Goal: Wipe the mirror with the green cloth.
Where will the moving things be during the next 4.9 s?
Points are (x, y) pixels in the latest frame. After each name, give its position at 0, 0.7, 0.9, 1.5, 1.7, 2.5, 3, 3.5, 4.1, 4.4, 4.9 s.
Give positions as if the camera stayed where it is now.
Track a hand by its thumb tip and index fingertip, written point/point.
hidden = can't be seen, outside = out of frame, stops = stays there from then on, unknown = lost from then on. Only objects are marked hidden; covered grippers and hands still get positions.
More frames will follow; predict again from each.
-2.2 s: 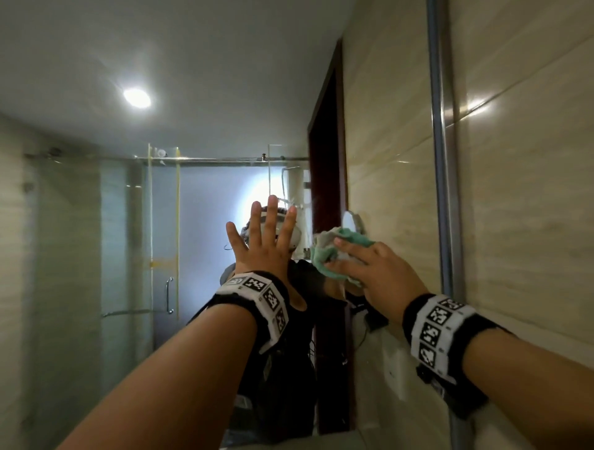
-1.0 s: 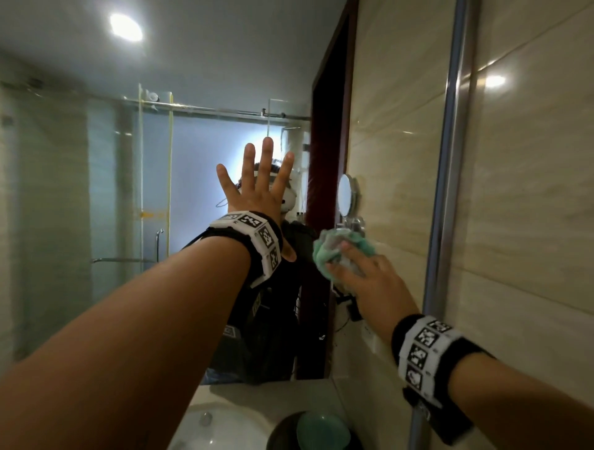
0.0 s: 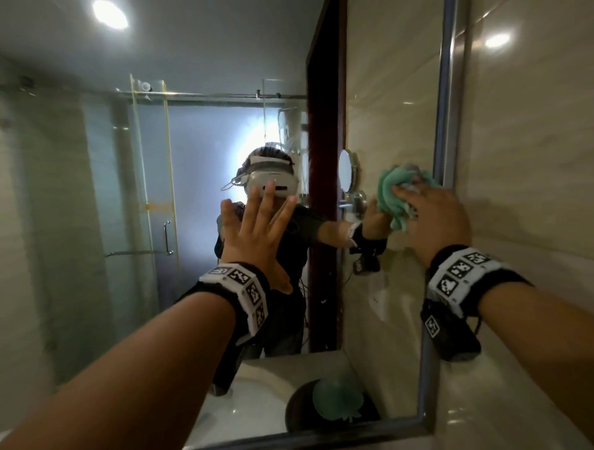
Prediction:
light green cloth: (405, 192) (366, 200) (323, 236) (306, 241) (322, 285) (359, 260) (342, 322) (318, 280) (323, 288) (308, 376) (354, 349)
left hand: (297, 287)/(288, 194) (286, 301)/(279, 204) (286, 301)/(279, 204) (285, 299)/(281, 205) (289, 313)/(284, 224) (297, 337)/(288, 249) (298, 336)/(288, 249) (275, 406)/(269, 315) (280, 395)/(266, 316) (280, 395)/(267, 318) (295, 353)/(282, 284)
right hand: (402, 215)/(393, 184) (361, 217)/(354, 180) (336, 267)/(312, 239) (318, 278)/(293, 248) (343, 311)/(314, 289) (370, 277)/(349, 259) (359, 357)/(331, 335) (321, 309)/(305, 287) (326, 312)/(309, 291) (322, 407)/(295, 387) (360, 378)/(342, 350)

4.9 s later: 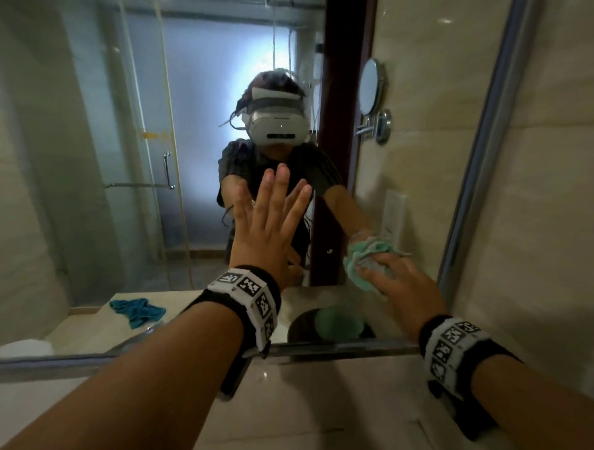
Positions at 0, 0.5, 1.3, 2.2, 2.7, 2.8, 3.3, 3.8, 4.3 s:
light green cloth: (371, 264) (364, 113) (367, 195) (398, 271) (406, 314) (397, 321) (326, 192) (270, 226) (274, 207)
left hand: (308, 262)/(301, 179) (341, 131)/(328, 4) (343, 153)/(329, 19) (324, 279)/(340, 202) (301, 327)/(320, 253) (303, 328)/(321, 255) (264, 245)/(262, 150) (236, 237)/(208, 125) (236, 256)/(208, 163)
right hand: (375, 293)/(359, 262) (367, 159)/(341, 126) (376, 246)/(359, 216) (402, 303)/(387, 281) (402, 324)/(403, 321) (391, 335)/(391, 329) (330, 216)/(313, 192) (282, 263)/(270, 254) (282, 231)/(264, 215)

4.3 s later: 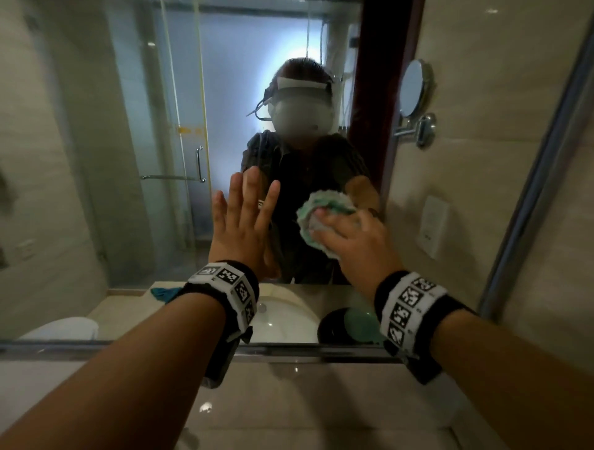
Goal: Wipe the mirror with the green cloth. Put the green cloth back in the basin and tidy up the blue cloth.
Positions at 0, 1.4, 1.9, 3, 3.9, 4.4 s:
light green cloth: (325, 219) (346, 371) outside outside outside outside
left hand: (284, 263)/(269, 178) (267, 372)/(277, 298) outside outside outside outside
right hand: (331, 242)/(315, 227) (348, 372)/(334, 354) outside outside outside outside/(292, 441)

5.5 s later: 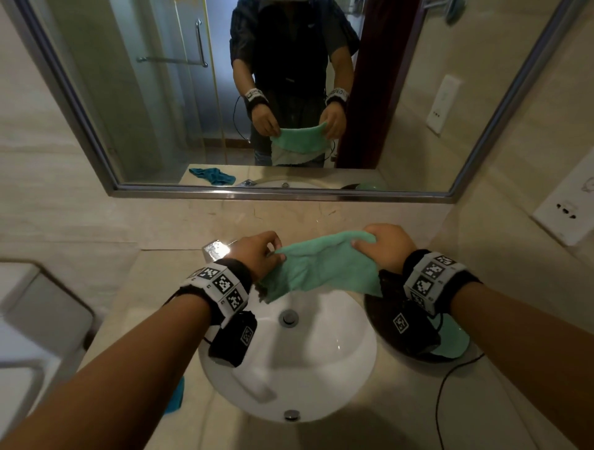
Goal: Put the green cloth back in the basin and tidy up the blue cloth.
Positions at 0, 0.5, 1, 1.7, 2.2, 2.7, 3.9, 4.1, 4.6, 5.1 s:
light green cloth: (323, 265) (322, 260) (338, 254) (324, 273) (329, 274) (374, 267) (400, 282) (398, 282) stops
blue cloth: (175, 397) (175, 397) (175, 397) (175, 397) (175, 397) (175, 397) (175, 397) (175, 397) (175, 397) (139, 410)
left hand: (287, 251)/(282, 250) (312, 249)/(317, 244) (317, 268)/(305, 250) (311, 256)/(326, 248) (322, 275)/(331, 256) (361, 271)/(365, 260) (367, 271)/(363, 252) (318, 282)/(314, 260) (140, 379)/(137, 352) (117, 420)/(121, 395)
right hand: (351, 241)/(361, 251) (315, 280)/(326, 255) (351, 251)/(340, 230) (335, 278)/(327, 243) (343, 284)/(341, 273) (391, 250)/(400, 240) (408, 273)/(403, 266) (372, 276)/(368, 269) (209, 351)/(209, 342) (169, 394)/(168, 385)

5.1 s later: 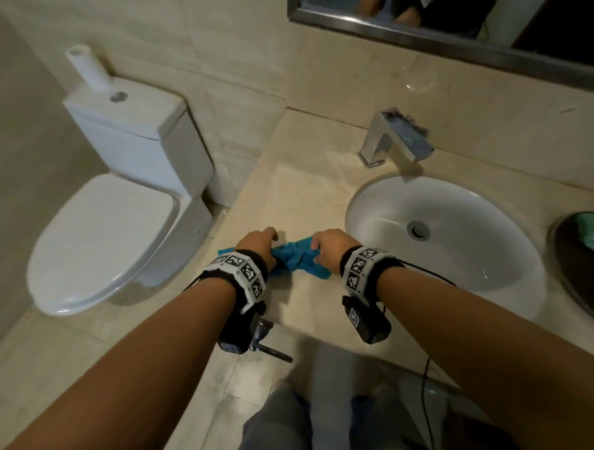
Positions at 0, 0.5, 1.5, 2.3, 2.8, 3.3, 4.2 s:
blue cloth: (295, 257) (477, 181) outside outside outside outside outside
left hand: (273, 258)/(274, 239) (443, 187)/(442, 168) outside outside outside outside outside
right hand: (317, 254)/(314, 247) (477, 172)/(473, 160) outside outside outside outside outside

